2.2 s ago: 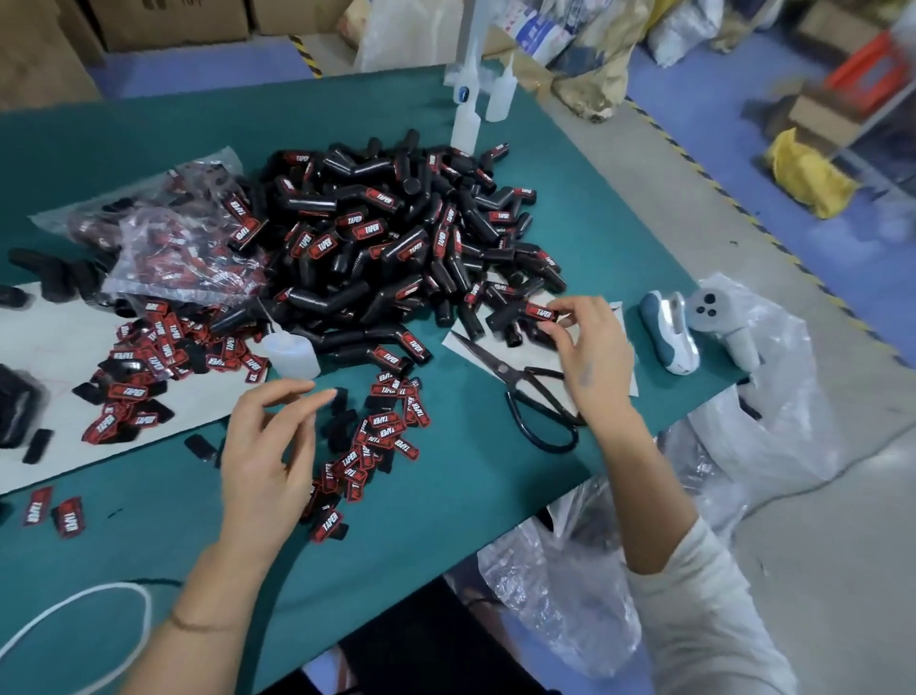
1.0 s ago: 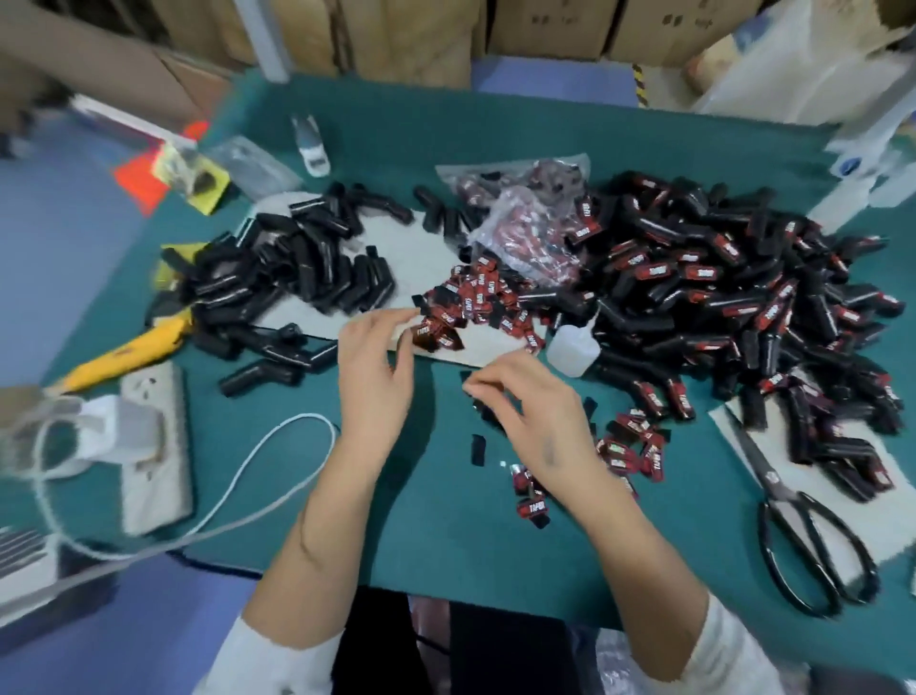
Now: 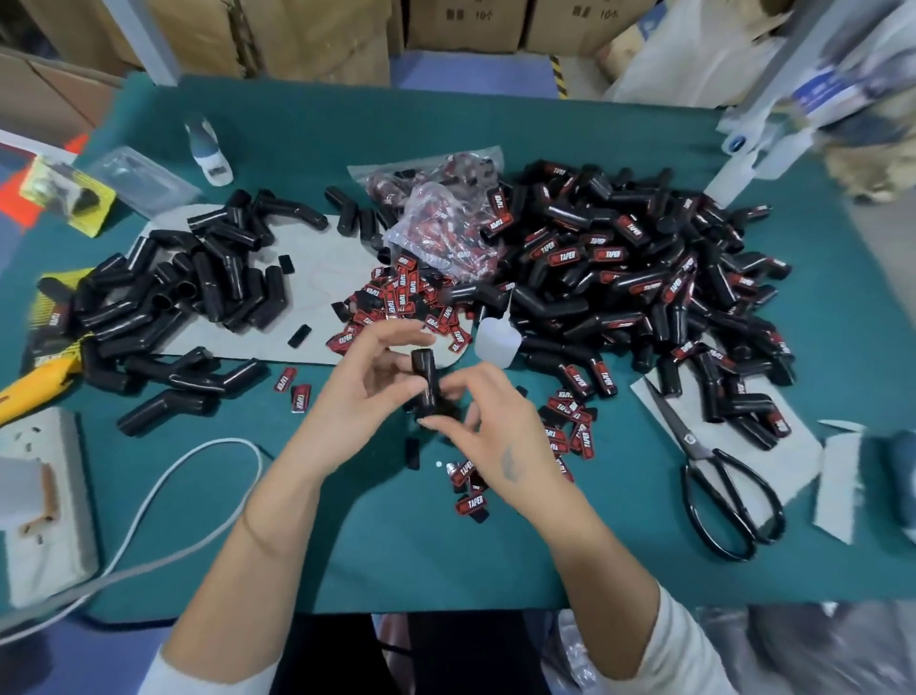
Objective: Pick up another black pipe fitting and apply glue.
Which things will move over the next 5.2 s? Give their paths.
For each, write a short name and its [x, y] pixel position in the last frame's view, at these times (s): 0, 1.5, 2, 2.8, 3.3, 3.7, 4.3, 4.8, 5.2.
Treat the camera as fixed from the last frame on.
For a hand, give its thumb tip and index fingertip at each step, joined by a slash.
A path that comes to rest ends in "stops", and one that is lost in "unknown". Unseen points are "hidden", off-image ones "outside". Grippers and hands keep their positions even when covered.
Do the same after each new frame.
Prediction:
plain black angled pipe fitting: [426, 387] [426, 345] [419, 359] [402, 354] stops
white glue bottle with needle tip: [497, 340] [497, 340] [532, 341] [541, 342] [539, 349] stops
left hand: [423, 382]/[424, 335] [410, 351]/[426, 334] [424, 379]/[421, 318] [411, 359]/[400, 305] [410, 364]/[405, 307] stops
right hand: [423, 417]/[439, 393] [501, 351]/[530, 334] [530, 333]/[521, 308] [530, 332]/[535, 319] [524, 346]/[539, 324] [520, 348]/[535, 326] stops

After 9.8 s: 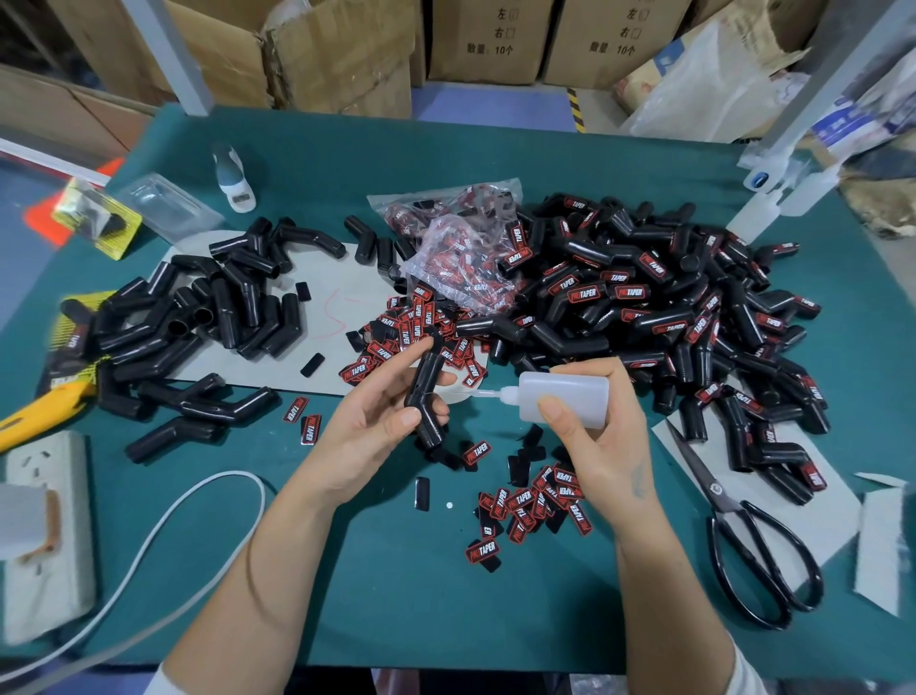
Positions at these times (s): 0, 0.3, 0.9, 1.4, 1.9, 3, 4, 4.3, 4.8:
left hand: [414, 412]/[429, 348] [416, 413]/[430, 349] [431, 407]/[429, 347] stops
right hand: [544, 395]/[561, 371] [546, 394]/[563, 373] [546, 397]/[561, 373] [545, 397]/[560, 373] [551, 394]/[567, 372] [554, 389]/[571, 369] [558, 387]/[577, 369] stops

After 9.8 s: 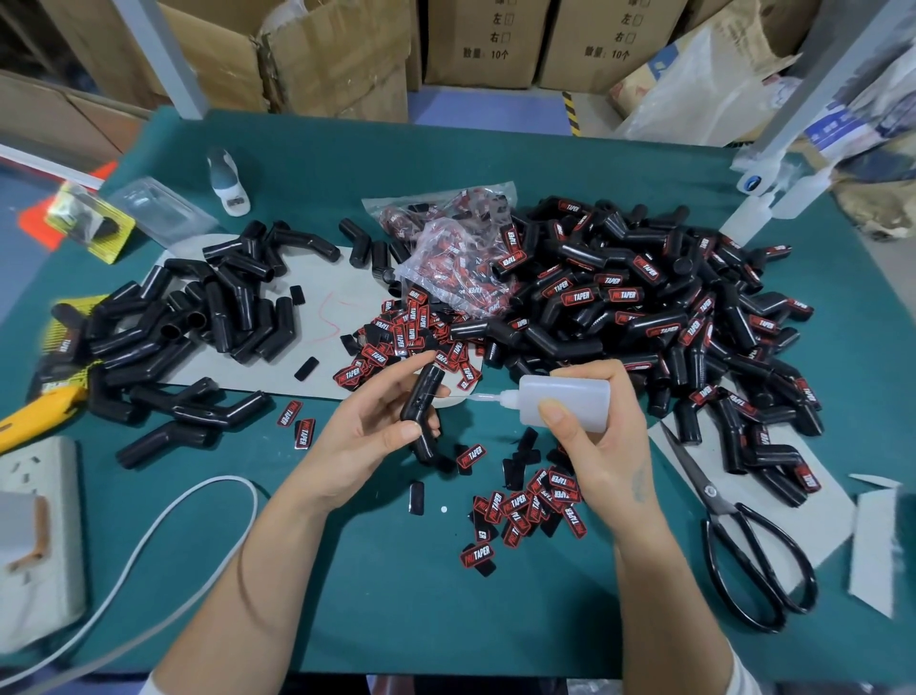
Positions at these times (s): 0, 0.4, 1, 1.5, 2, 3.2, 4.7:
plain black angled pipe fitting: [417, 410] [416, 410] [416, 410] [416, 409] [415, 409] [413, 397] [432, 381]
white glue bottle with needle tip: [563, 403] [566, 402] [567, 401] [563, 404] [565, 403] [584, 383] [590, 430]
left hand: [427, 416]/[428, 357] [427, 418]/[427, 356] [427, 417]/[425, 357] [427, 416]/[427, 356] [423, 416]/[425, 356] [433, 421]/[392, 377] [392, 405]/[406, 392]
right hand: [546, 397]/[563, 375] [548, 395]/[565, 373] [550, 395]/[568, 373] [548, 398]/[565, 376] [549, 397]/[567, 375] [568, 377]/[571, 358] [574, 422]/[598, 391]

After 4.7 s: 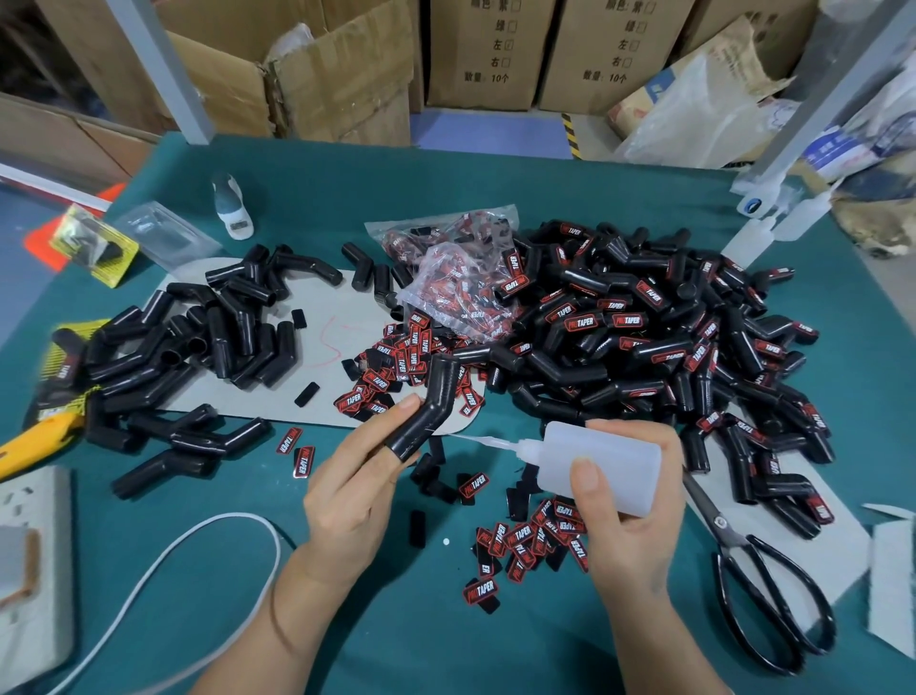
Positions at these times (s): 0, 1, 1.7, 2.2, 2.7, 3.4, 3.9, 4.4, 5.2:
left hand: [393, 435]/[407, 421] [388, 432]/[403, 428] [383, 434]/[402, 431] stops

